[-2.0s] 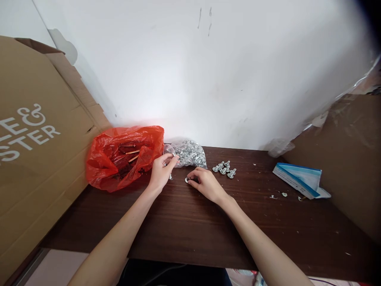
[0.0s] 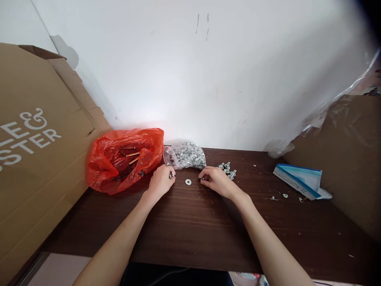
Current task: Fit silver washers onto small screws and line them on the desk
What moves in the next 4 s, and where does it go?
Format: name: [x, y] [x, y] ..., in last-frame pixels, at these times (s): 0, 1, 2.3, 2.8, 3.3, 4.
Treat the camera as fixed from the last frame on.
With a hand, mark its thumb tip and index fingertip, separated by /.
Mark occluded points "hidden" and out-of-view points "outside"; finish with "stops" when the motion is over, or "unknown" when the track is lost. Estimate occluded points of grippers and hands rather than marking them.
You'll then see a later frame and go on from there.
small silver screw: [171, 175] [171, 175] [171, 166] [183, 165] [191, 169] [191, 173]
silver washer: [202, 180] [207, 181] [214, 182] [214, 182] hidden hidden
small silver washer: hidden hidden hidden [207, 162] [193, 169] [189, 173]
left hand: [173, 177]/[176, 175] [173, 177]/[174, 176] [175, 165]/[174, 165] [183, 168]/[186, 162] [192, 173]/[193, 168] [186, 169]/[185, 177]
right hand: [203, 181]/[199, 180] [208, 182]/[203, 182] [219, 163]/[218, 165] [208, 163]/[206, 163] [194, 169]/[191, 169] [190, 175]/[190, 170]

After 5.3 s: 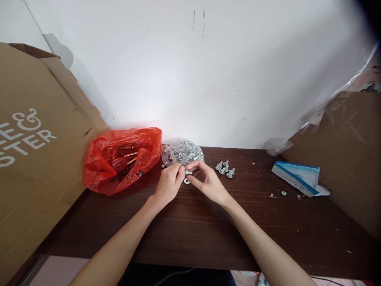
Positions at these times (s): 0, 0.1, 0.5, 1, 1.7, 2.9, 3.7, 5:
left hand: [183, 168]/[180, 179] [183, 168]/[180, 178] [184, 168]/[181, 179] [184, 169]/[181, 178] [183, 168]/[180, 178] [184, 169]/[183, 177] [191, 175]/[189, 173] [191, 175]/[185, 173]

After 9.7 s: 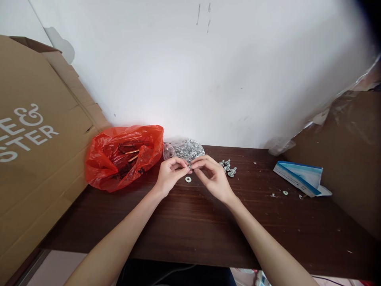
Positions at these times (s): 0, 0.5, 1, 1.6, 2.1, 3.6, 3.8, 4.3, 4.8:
small silver screw: [190, 167] [192, 167] [192, 167] [191, 167] [191, 169] [188, 166] [183, 165] [179, 162] [179, 162]
small silver washer: [190, 167] [192, 167] [193, 167] [192, 167] [193, 169] [199, 164] [205, 165] hidden hidden
left hand: [193, 169]/[186, 169] [194, 171]/[188, 171] [194, 169]/[190, 166] [191, 171]/[193, 169] [190, 170]/[192, 177] [188, 162]/[186, 175] [184, 158]/[183, 168] [181, 156]/[181, 165] [181, 157]/[179, 166]
right hand: [194, 169]/[191, 169] [194, 166]/[193, 170] [194, 167]/[195, 166] [194, 168]/[196, 167] [195, 171]/[197, 171] [198, 164]/[198, 160] [205, 166]/[204, 164] [216, 180]/[214, 179] [216, 181]/[213, 179]

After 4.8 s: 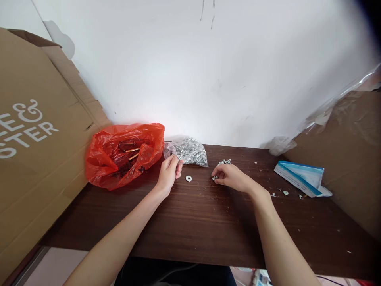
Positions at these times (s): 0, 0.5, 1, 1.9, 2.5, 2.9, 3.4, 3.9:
small silver screw: [180, 160] [180, 161] [180, 161] [194, 166] [170, 151] [177, 155] [182, 164] [178, 167]
left hand: [182, 155]/[180, 164] [181, 155]/[180, 164] [181, 156]/[179, 166] [193, 167]/[194, 170] [174, 150]/[172, 150] [179, 155]/[175, 155] [182, 167]/[184, 167] [177, 170]/[180, 170]
right hand: [217, 180]/[213, 178] [217, 180]/[212, 178] [215, 179]/[213, 176] [198, 168]/[195, 163] [190, 180]/[186, 177] [190, 180]/[188, 179] [190, 178]/[188, 176] [228, 155]/[225, 155]

